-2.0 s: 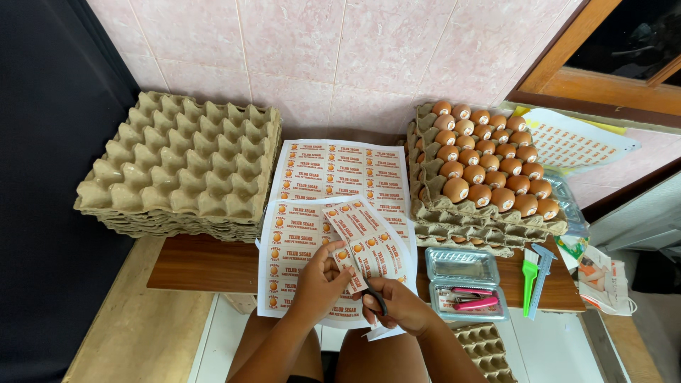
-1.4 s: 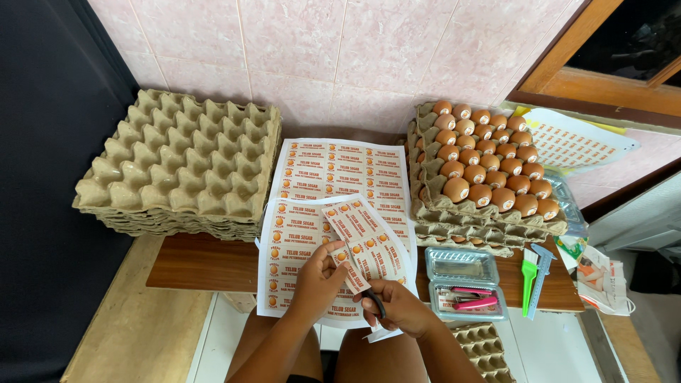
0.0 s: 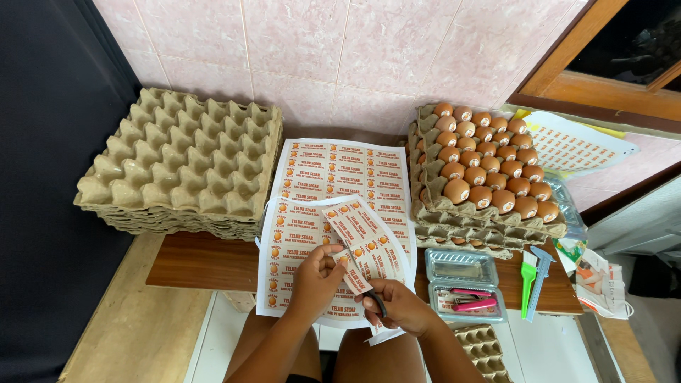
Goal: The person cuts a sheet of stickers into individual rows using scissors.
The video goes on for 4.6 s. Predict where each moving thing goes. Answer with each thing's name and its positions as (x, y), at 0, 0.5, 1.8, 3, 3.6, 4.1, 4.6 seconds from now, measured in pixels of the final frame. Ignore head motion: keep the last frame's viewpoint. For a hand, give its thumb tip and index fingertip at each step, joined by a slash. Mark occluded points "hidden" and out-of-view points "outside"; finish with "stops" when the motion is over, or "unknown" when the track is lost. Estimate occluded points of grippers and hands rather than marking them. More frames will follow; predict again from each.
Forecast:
black and pink scissors: (370, 294) (371, 292) (369, 289) (366, 285) (362, 266) (356, 241) (353, 235)
small cut sticker piece: (351, 272) (352, 273) (350, 272) (348, 273) (346, 258) (336, 243) (334, 240)
left hand: (344, 262)/(343, 251) (347, 265)/(345, 252) (345, 266)/(343, 252) (344, 265)/(343, 251) (338, 249)/(335, 233) (324, 238)/(320, 224) (318, 243)/(308, 217)
right hand: (363, 301)/(357, 303) (364, 299)/(357, 301) (361, 297)/(357, 299) (358, 292)/(352, 294) (351, 273)/(351, 277) (351, 254)/(352, 246) (363, 244)/(358, 231)

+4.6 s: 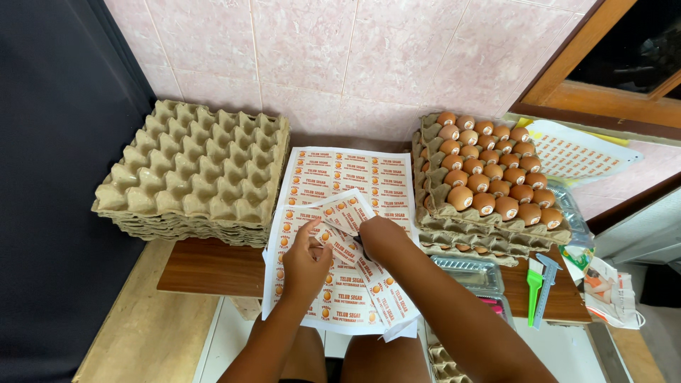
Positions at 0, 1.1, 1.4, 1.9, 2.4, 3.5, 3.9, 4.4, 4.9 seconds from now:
black and pink scissors: (359, 242) (372, 244) (372, 244) (372, 244) (372, 244) (372, 244) (372, 244) (358, 242) (393, 240)
partly cut sticker sheet: (371, 268) (371, 268) (371, 268) (371, 268) (371, 268) (371, 268) (371, 268) (366, 254) (372, 255)
small cut sticker piece: (340, 246) (380, 266) (432, 289) (477, 310) (466, 309) (479, 316) hidden hidden hidden
pink stapler: (494, 306) (494, 306) (494, 306) (480, 310) (481, 307) (480, 308) (491, 309) stops
left hand: (325, 248)/(315, 223) (386, 274)/(380, 241) (426, 299)/(432, 276) (459, 312)/(460, 306) (444, 312)/(442, 305) (471, 317)/(476, 303) (376, 310)/(380, 301) (371, 284)/(375, 287) (376, 273)/(378, 283)
right hand: (369, 250)/(364, 238) (395, 256)/(393, 251) (446, 273)/(444, 268) (486, 318)/(481, 304) (486, 318)/(482, 303) (482, 309)/(480, 297) (417, 264)/(413, 255) (369, 254)/(369, 237) (401, 257)/(403, 245)

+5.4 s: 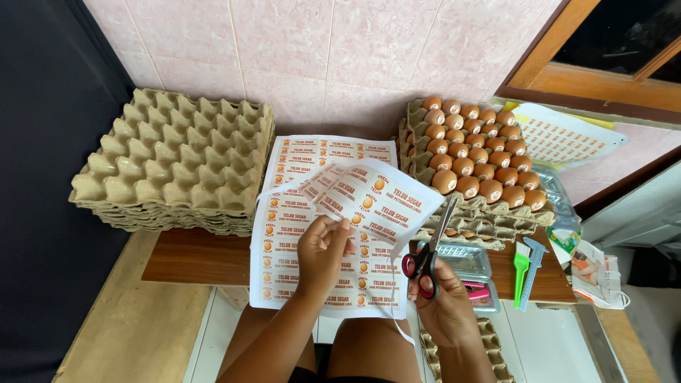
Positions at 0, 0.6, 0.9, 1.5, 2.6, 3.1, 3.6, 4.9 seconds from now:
black and pink scissors: (428, 255) (384, 254) (377, 246) (386, 257) (403, 230) (387, 240) (414, 256) (371, 248)
partly cut sticker sheet: (367, 197) (317, 197) (297, 217) (289, 217) (297, 217) (297, 222) stops
left hand: (347, 224)/(347, 236) (338, 230)/(332, 234) (338, 235)/(330, 231) (321, 225)/(321, 223) (345, 228)/(335, 223) (362, 222)/(359, 227) (355, 219)/(346, 219) (358, 222)/(348, 217)
right hand: (424, 278)/(418, 257) (377, 270)/(374, 246) (365, 259)/(368, 240) (372, 272)/(377, 255) (392, 235)/(399, 224) (379, 249)/(377, 238) (407, 269)/(402, 252) (368, 259)/(358, 255)

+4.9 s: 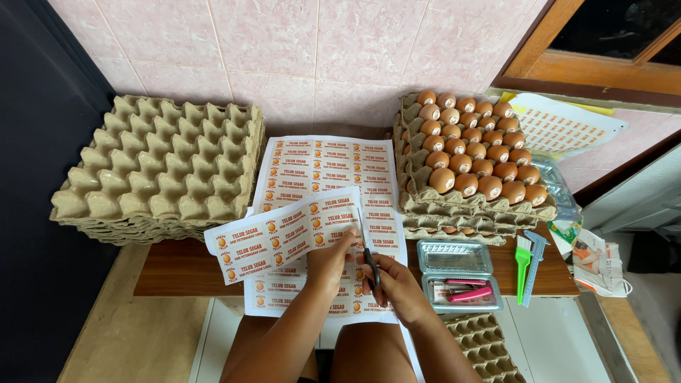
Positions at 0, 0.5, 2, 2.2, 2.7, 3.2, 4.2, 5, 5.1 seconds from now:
black and pink scissors: (368, 255) (368, 253) (368, 251) (367, 250) (368, 248) (369, 244) (369, 239) stops
left hand: (354, 228)/(344, 223) (357, 231)/(349, 227) (358, 233)/(355, 240) (357, 233)/(357, 243) (361, 232)/(356, 247) (360, 233)/(360, 247) (359, 233)/(360, 246) (365, 237)/(357, 245) (365, 238)/(357, 245)
right hand: (366, 266)/(355, 262) (366, 265)/(356, 262) (366, 262)/(361, 268) (365, 262)/(359, 265) (366, 259)/(364, 265) (367, 252)/(363, 260) (368, 246)/(362, 253) (368, 240)/(366, 248) (367, 239)/(365, 247)

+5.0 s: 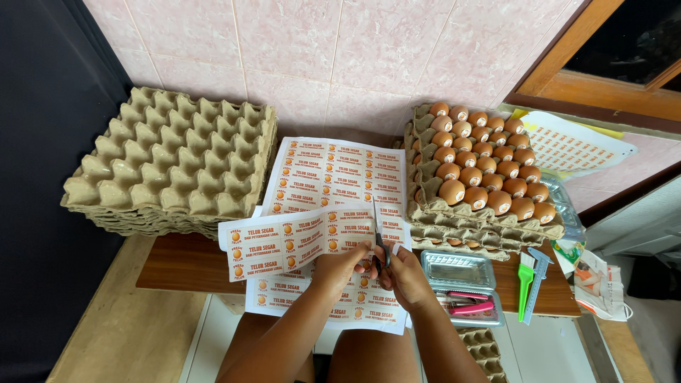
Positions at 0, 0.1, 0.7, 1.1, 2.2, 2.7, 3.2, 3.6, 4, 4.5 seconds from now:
black and pink scissors: (379, 242) (379, 241) (379, 241) (379, 238) (382, 236) (383, 235) (383, 234) (392, 237) (416, 275) (392, 301)
partly cut sticker sheet: (298, 238) (298, 238) (298, 238) (299, 237) (301, 238) (303, 239) (303, 239) (314, 237) (335, 235) (341, 218)
left hand: (374, 243)/(365, 251) (374, 244)/(364, 251) (372, 243)/(364, 251) (374, 245)/(365, 254) (375, 248)/(365, 255) (377, 251)/(367, 256) (379, 248)/(370, 252) (374, 244)/(368, 250) (351, 241)/(346, 227) (362, 239)/(340, 218)
right hand: (376, 246)/(374, 254) (375, 245)/(373, 253) (373, 247)/(371, 253) (377, 242)/(371, 248) (379, 242)/(375, 248) (381, 239)/(375, 246) (381, 240)/(374, 245) (391, 244)/(385, 252) (413, 284)/(402, 279) (388, 311)/(378, 306)

